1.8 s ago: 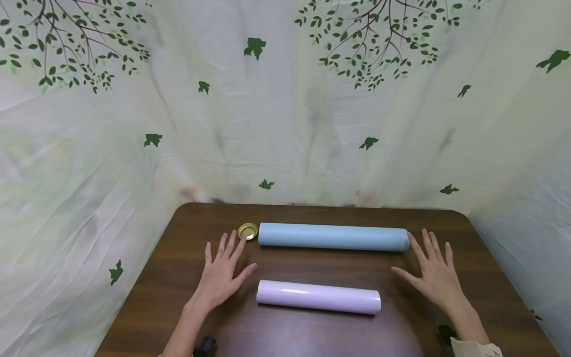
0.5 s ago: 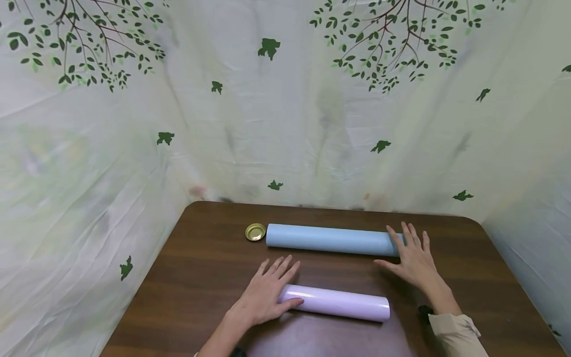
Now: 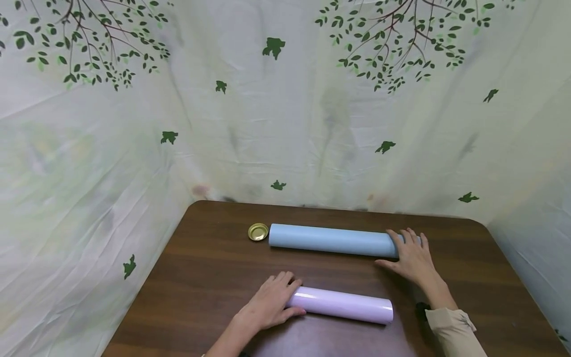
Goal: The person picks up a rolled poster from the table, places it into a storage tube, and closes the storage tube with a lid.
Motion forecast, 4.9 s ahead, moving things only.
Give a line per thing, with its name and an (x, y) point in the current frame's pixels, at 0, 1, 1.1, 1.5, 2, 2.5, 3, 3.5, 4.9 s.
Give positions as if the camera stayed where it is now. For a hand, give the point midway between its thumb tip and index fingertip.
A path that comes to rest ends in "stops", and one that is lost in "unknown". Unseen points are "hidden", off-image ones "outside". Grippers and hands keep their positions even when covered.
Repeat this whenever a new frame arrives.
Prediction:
light purple rolled poster: (332, 303) (323, 300) (321, 299) (290, 286) (256, 268) (248, 250) (251, 251) (255, 256) (259, 262)
light blue storage tube: (344, 241) (344, 242) (344, 242) (357, 241) (375, 251) (380, 260) (375, 262) (371, 270) (349, 272)
left hand: (296, 297) (291, 295) (289, 294) (261, 283) (226, 271) (214, 259) (218, 258) (218, 257) (256, 260)
right hand: (373, 245) (377, 255) (378, 256) (398, 263) (419, 275) (427, 283) (418, 283) (415, 284) (394, 280)

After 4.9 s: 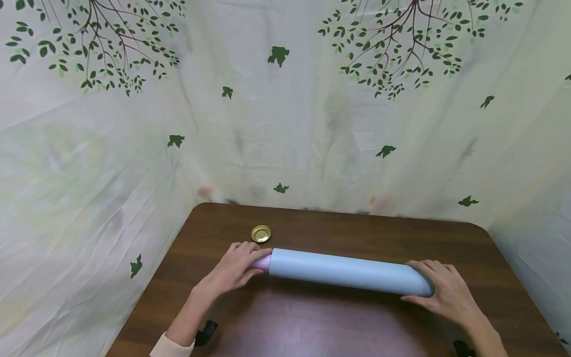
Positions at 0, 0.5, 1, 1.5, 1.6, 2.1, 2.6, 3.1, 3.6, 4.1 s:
left hand: (260, 260) (258, 262) (257, 264) (240, 247) (238, 246) (243, 248) (251, 251) (256, 253) (260, 255) (260, 256)

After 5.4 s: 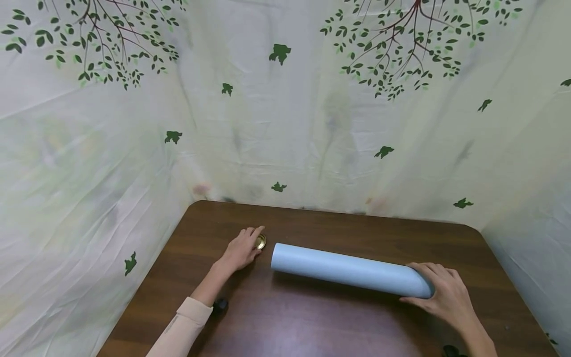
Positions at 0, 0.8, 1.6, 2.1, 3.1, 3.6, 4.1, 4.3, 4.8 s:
round gold lid: (259, 242) (271, 248) (271, 249) (273, 253) hidden hidden (268, 260) stops
left hand: (255, 239) (263, 246) (266, 249) (266, 252) (266, 257) (263, 258) (262, 256) (261, 256) (262, 261)

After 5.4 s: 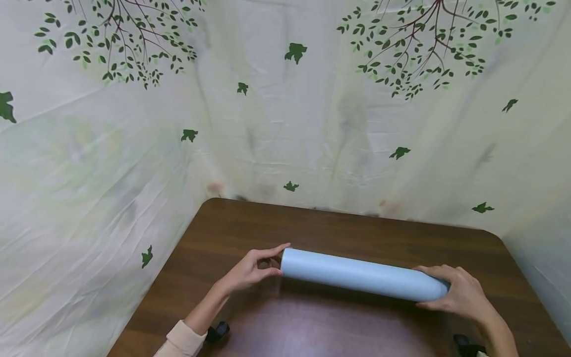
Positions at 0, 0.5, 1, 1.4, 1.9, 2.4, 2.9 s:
light blue storage tube: (363, 276) (360, 275) (358, 276) (355, 267) (346, 267) stops
left hand: (279, 259) (273, 254) (270, 259) (276, 252) (270, 252) stops
right hand: (406, 286) (404, 289) (399, 288) (397, 282) (384, 274) (381, 272) (388, 272)

